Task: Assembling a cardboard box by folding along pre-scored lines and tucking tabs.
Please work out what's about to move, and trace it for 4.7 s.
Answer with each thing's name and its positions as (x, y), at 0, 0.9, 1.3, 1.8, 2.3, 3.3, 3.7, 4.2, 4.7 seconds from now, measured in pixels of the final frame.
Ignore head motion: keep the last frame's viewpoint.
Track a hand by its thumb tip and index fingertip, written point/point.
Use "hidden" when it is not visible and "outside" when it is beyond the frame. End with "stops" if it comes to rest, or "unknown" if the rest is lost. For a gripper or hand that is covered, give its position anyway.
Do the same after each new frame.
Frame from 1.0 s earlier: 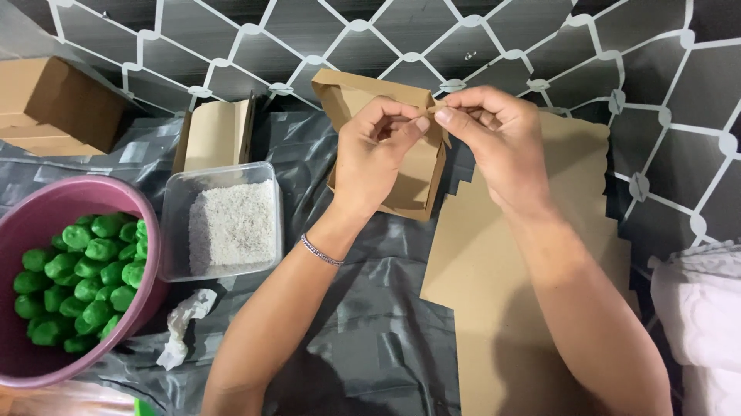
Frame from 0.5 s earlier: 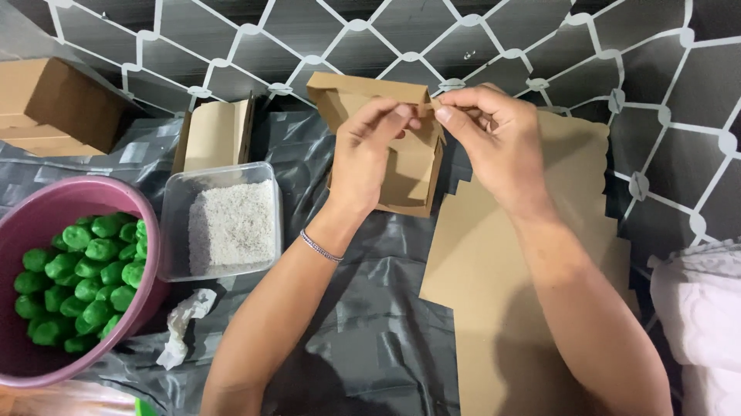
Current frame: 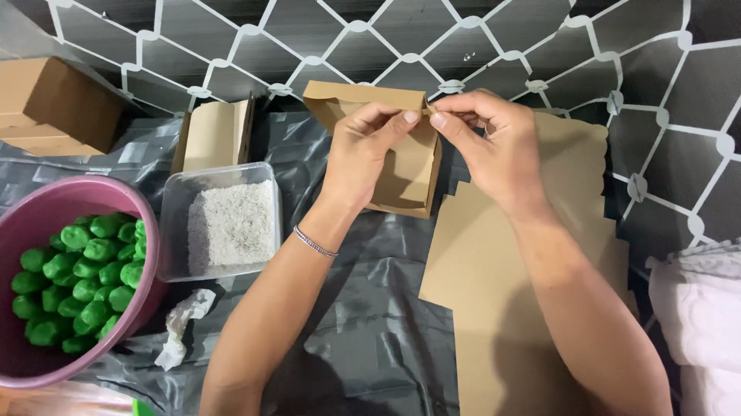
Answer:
open brown cardboard box: (382, 148) (374, 145) (372, 144) (368, 142) (369, 142) (366, 140) (365, 142) (381, 144) (374, 182)
left hand: (415, 113)/(414, 112) (410, 118)/(411, 122) (419, 125)/(419, 130) (412, 124)/(417, 131) (413, 135)/(408, 143) (421, 132)/(423, 130) (423, 130)/(425, 134) (373, 151)/(377, 146) (388, 251)/(437, 222)
right hand: (432, 114)/(431, 107) (426, 125)/(430, 118) (430, 127)/(434, 120) (425, 139)/(428, 135) (433, 135)/(429, 99) (441, 125)/(434, 105) (442, 124)/(432, 108) (418, 140)/(431, 86) (419, 142)/(418, 107)

